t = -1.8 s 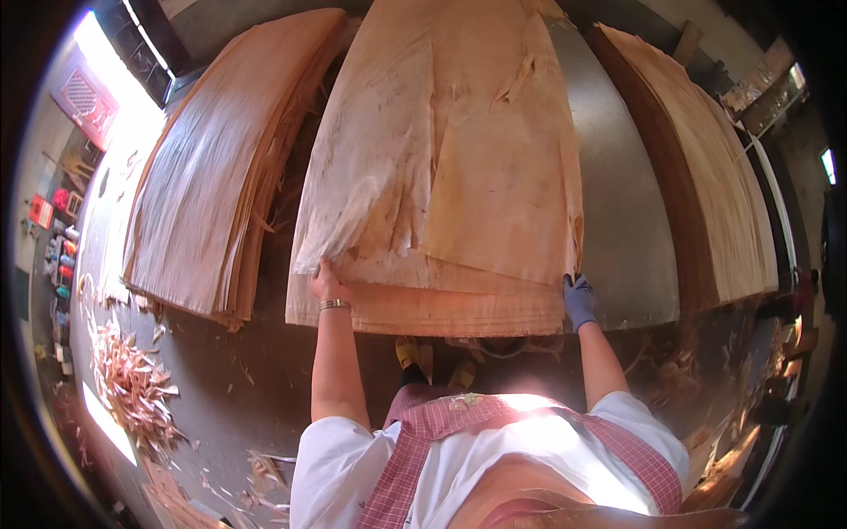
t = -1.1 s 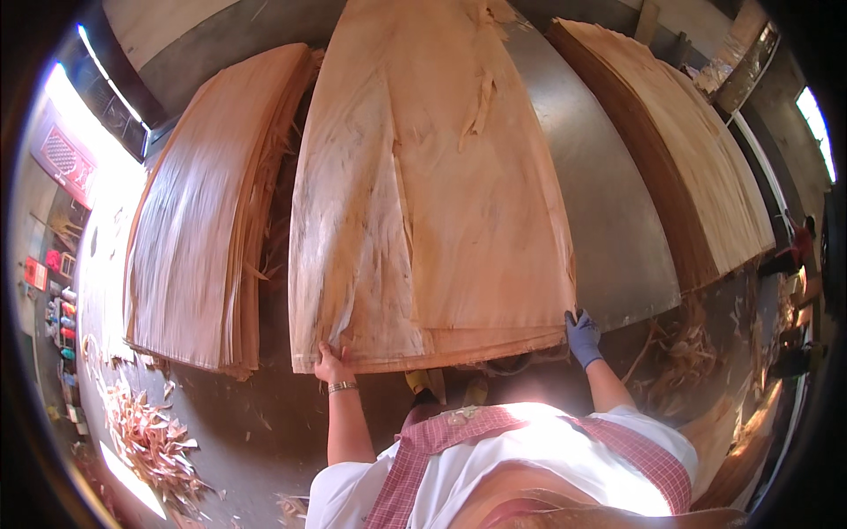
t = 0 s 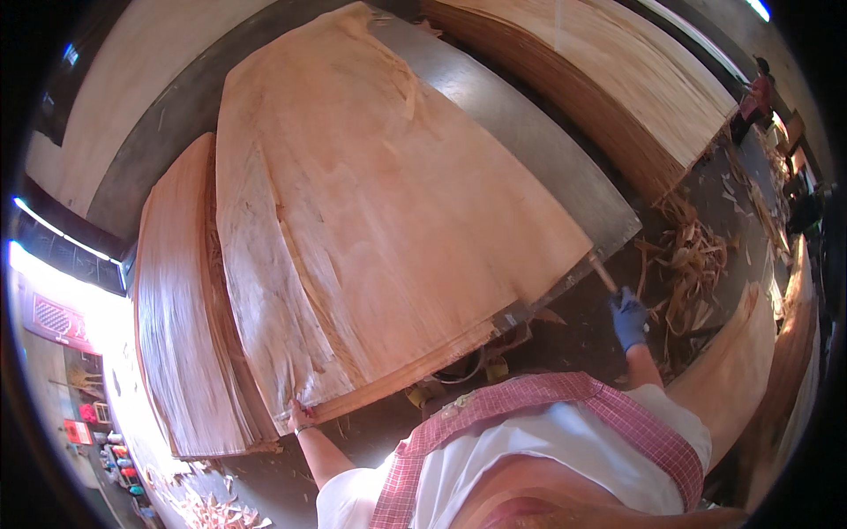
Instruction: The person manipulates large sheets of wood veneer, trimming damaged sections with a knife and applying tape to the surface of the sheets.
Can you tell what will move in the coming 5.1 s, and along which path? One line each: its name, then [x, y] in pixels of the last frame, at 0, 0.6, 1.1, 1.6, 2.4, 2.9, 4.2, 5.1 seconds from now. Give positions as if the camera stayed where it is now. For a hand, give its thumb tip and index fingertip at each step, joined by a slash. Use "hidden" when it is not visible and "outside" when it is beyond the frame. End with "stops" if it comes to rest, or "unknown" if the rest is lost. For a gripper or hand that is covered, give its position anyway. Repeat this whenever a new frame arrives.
wide cracked veneer sheet with gray stains: [377, 218] [391, 221] [407, 235] [395, 269] [357, 265] [319, 246] [350, 158] [350, 158]
long bamboo stick: [601, 271] hidden hidden hidden hidden [396, 219] [191, 380] [144, 413]
left hand: [288, 394]/[296, 400] [281, 399]/[293, 404] [292, 393]/[299, 402] [289, 402]/[293, 410] [284, 407]/[279, 414] [304, 389]/[279, 381] outside outside
right hand: [612, 298]/[620, 294] [564, 254]/[579, 243] [532, 255]/[544, 245] [537, 257]/[550, 240] [543, 266]/[563, 256] [439, 284]/[452, 295] [241, 429]/[247, 433] [178, 457]/[187, 460]

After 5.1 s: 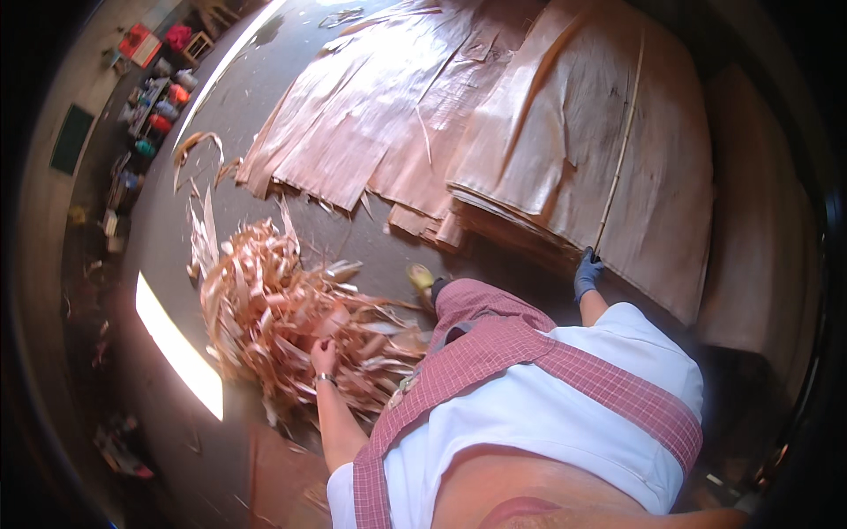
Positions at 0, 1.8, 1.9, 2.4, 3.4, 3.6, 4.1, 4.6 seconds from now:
long bamboo stick: [622, 152] [323, 64] [319, 61] [280, 59] [293, 76] [286, 75] [276, 98] [285, 137]
narrow torn veneer strip: [298, 106] [298, 106] [298, 106] [298, 106] [298, 106] [298, 106] [298, 106] [281, 135]
left hand: [331, 339]/[331, 339] [215, 185]/[217, 186] [215, 183]/[218, 184] [208, 156]/[211, 157] [216, 155]/[219, 156] [217, 154]/[221, 154] [240, 139]/[244, 148] [249, 175]/[248, 179]
right hand: [587, 245]/[583, 258] [304, 147]/[312, 157] [300, 140]/[307, 151] [253, 130]/[261, 139] [257, 150]/[261, 158] [249, 143]/[252, 151] [242, 149]/[247, 151] [282, 165]/[290, 167]

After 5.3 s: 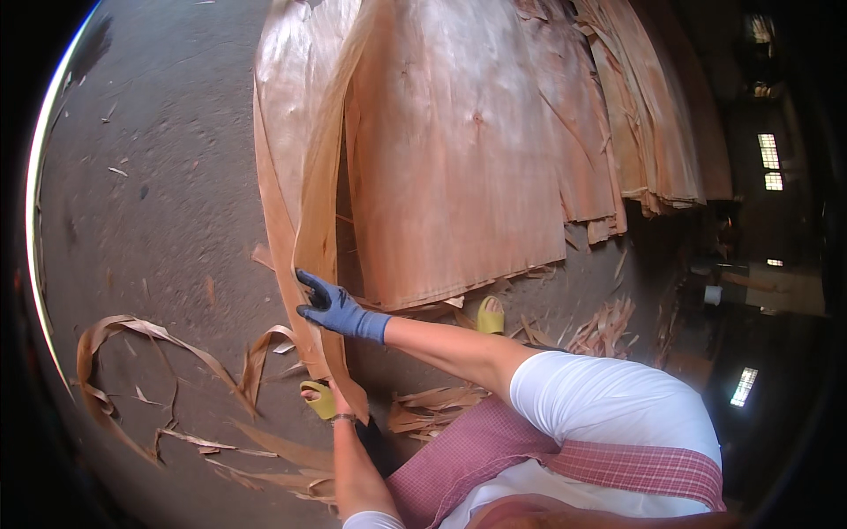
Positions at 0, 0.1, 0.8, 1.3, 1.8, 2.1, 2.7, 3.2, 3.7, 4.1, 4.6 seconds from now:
long bamboo stick: [303, 207] [297, 203] [240, 171] [525, 120] [595, 143] [537, 168] [459, 185] hidden hidden hidden hidden
narrow torn veneer strip: [302, 185] [282, 196] [313, 138] [330, 113] stops
smooth pinkish veneer sheet with a knot: [457, 145] [457, 145] [457, 145] [457, 145] [457, 145] [457, 145] [454, 170] [501, 138] [596, 110] [672, 138] [697, 148]
small dark utility knife: hidden hidden hidden hidden hidden hidden hidden hidden [684, 240] [718, 274] [740, 259]
left hand: [327, 382]/[318, 379] [307, 391]/[306, 390] [267, 428]/[282, 431] [556, 446]/[559, 443] [621, 294]/[617, 270] [571, 283]/[565, 285] [495, 303]/[482, 301] [539, 286]/[533, 288] [693, 279]/[692, 287] [700, 231]/[700, 235] [716, 201]/[706, 208]
right hand: [298, 312]/[298, 272] [285, 325]/[279, 287] [384, 332]/[384, 316] [562, 329]/[554, 334] [612, 281]/[600, 285] [563, 261]/[561, 263] [535, 239]/[533, 220] [569, 246]/[557, 226] [686, 244]/[683, 246] [718, 275]/[718, 273] [740, 260]/[742, 261]

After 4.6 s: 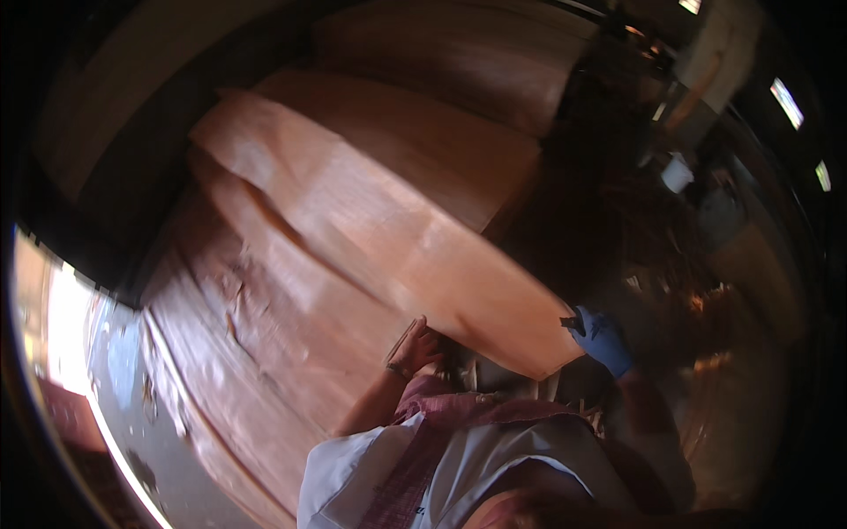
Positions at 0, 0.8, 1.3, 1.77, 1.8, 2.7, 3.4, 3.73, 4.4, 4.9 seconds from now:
smooth pinkish veneer sheet with a knot: [384, 231] [520, 89] [542, 57] [544, 49] [544, 48] [521, 32] [514, 32] [521, 38] stops
small dark utility knife: [570, 323] [632, 130] [625, 83] [613, 62] [612, 61] [578, 36] [567, 33] [573, 38] [577, 40] [580, 46]
left hand: [422, 319]/[438, 325] [549, 128]/[549, 130] [571, 82]/[570, 84] [574, 59]/[574, 62] [575, 58]/[574, 61] [553, 39]/[555, 40] [543, 33]/[544, 37] [551, 41]/[552, 44] stops
right hand: [571, 326]/[582, 315] [635, 132]/[639, 129] [628, 85]/[630, 83] [616, 63]/[617, 61] [616, 62]/[616, 61] [579, 37]/[579, 38] [568, 33]/[568, 38] [572, 36]/[573, 41] [576, 38]/[576, 43] [579, 45]/[581, 49]

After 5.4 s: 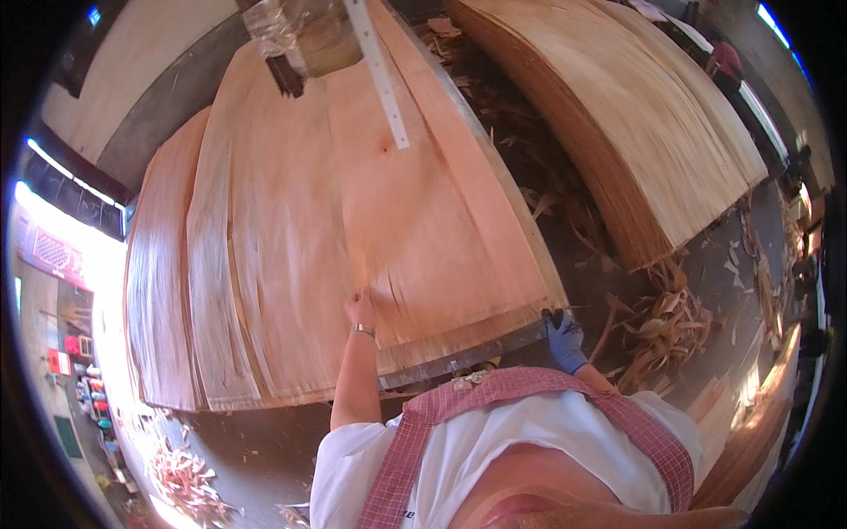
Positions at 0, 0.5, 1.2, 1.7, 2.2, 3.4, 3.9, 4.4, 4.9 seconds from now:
smooth pinkish veneer sheet with a knot: [423, 198] [436, 191] [435, 183] [430, 182] [428, 189] [415, 192] [406, 189] [425, 201] [426, 230]
small dark utility knife: [556, 316] [568, 295] hidden hidden hidden hidden hidden hidden hidden
left hand: [365, 285]/[368, 295] [368, 283]/[368, 291] [373, 283]/[370, 287] [361, 274]/[357, 278] [357, 259]/[356, 261] [357, 288]/[354, 288] [354, 290]/[351, 291] [360, 308]/[354, 308] [370, 317]/[350, 318]
right hand: [545, 314]/[557, 315] [559, 289]/[560, 301] [534, 277]/[551, 272] [527, 265]/[541, 258] [529, 281]/[552, 269] [510, 294]/[523, 282] [509, 288]/[519, 276] [518, 293]/[540, 274] [530, 300]/[558, 272]

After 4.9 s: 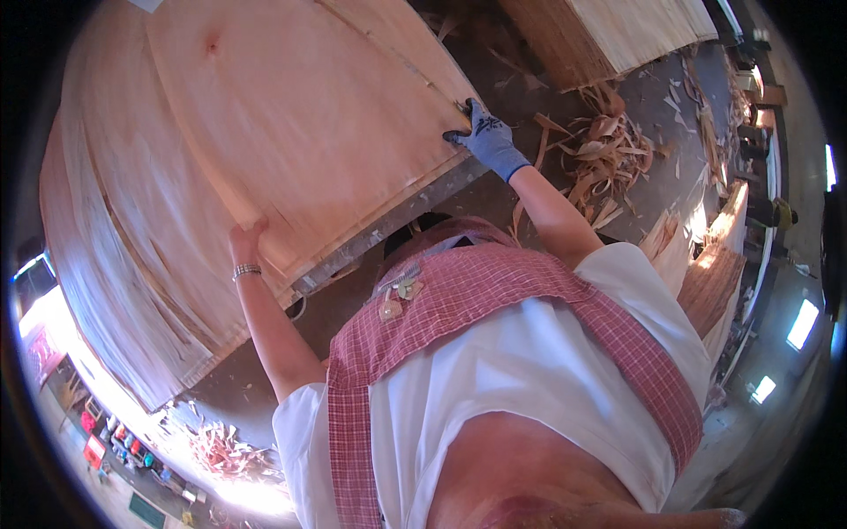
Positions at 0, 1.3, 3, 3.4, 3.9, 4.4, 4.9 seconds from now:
smooth pinkish veneer sheet with a knot: [291, 93] [282, 58] stops
small dark utility knife: hidden hidden [301, 239] [252, 112] [184, 35] outside hidden
left hand: [267, 218]/[249, 228] [381, 168]/[347, 137] [320, 225]/[315, 249] [327, 242]/[324, 265] [206, 12]/[193, 34] [216, 19]/[204, 40] unknown
right hand: [445, 136]/[473, 97] [500, 117]/[506, 103] [293, 217]/[288, 227] [253, 99]/[245, 103] [195, 32]/[192, 37] outside unknown

